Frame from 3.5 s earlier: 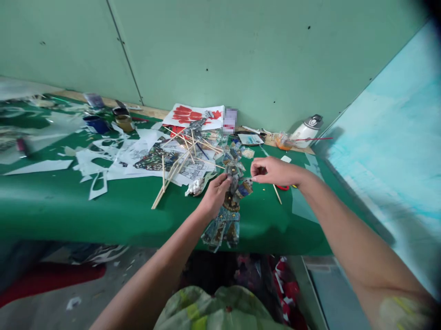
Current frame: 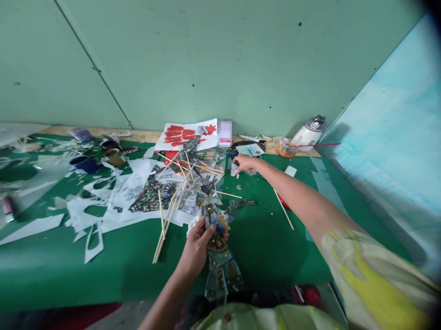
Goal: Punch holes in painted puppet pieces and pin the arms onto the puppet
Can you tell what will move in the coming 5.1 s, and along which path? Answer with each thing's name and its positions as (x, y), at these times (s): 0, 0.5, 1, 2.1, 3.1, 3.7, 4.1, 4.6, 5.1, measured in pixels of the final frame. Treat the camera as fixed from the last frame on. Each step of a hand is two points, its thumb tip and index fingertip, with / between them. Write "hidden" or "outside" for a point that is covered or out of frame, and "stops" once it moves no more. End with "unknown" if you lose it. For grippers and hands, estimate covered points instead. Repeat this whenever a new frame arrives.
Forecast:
painted puppet body: (217, 240) (218, 241) (226, 238) (79, 290) (35, 230) (52, 229) stops
dark painted puppet arm piece: (238, 206) (238, 206) hidden (237, 210) (237, 212) (240, 208) (155, 259) (90, 232) (72, 234)
small clear plastic scrap: (235, 170) (242, 168) (231, 178) hidden hidden hidden hidden hidden hidden
left hand: (217, 225)/(217, 223) (216, 226)/(217, 224) (230, 222)/(227, 217) (87, 291)/(84, 272) (50, 213)/(39, 204) unknown
right hand: (237, 175)/(234, 166) (242, 163)/(241, 159) (250, 220)/(241, 220) (243, 208)/(241, 201) (242, 211)/(248, 208) (244, 207)/(246, 199) (173, 250)/(177, 238) (169, 231)/(173, 221) (211, 225)/(212, 220)

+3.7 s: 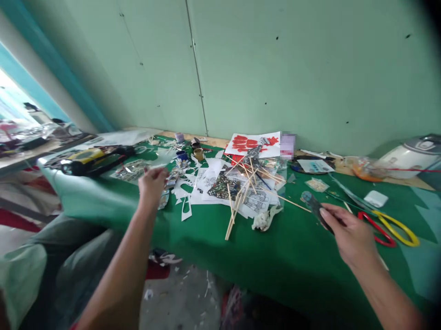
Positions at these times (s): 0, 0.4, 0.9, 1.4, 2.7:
dark painted puppet arm piece: (318, 210) (254, 219) (194, 193) (179, 194) hidden
right hand: (319, 211)/(318, 206) (259, 221)/(257, 215) (250, 209)/(248, 204) (280, 219)/(278, 216) (286, 218)/(284, 216)

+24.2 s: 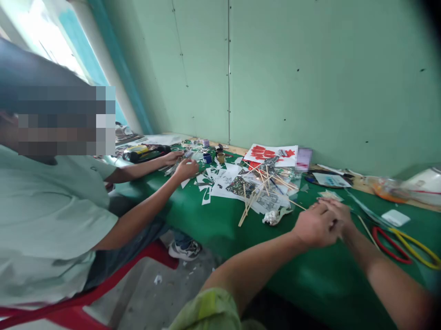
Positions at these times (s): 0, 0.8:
left hand: (341, 225)/(336, 222) (299, 232)/(293, 234)
right hand: (319, 197)/(317, 199) (310, 222)/(307, 219)

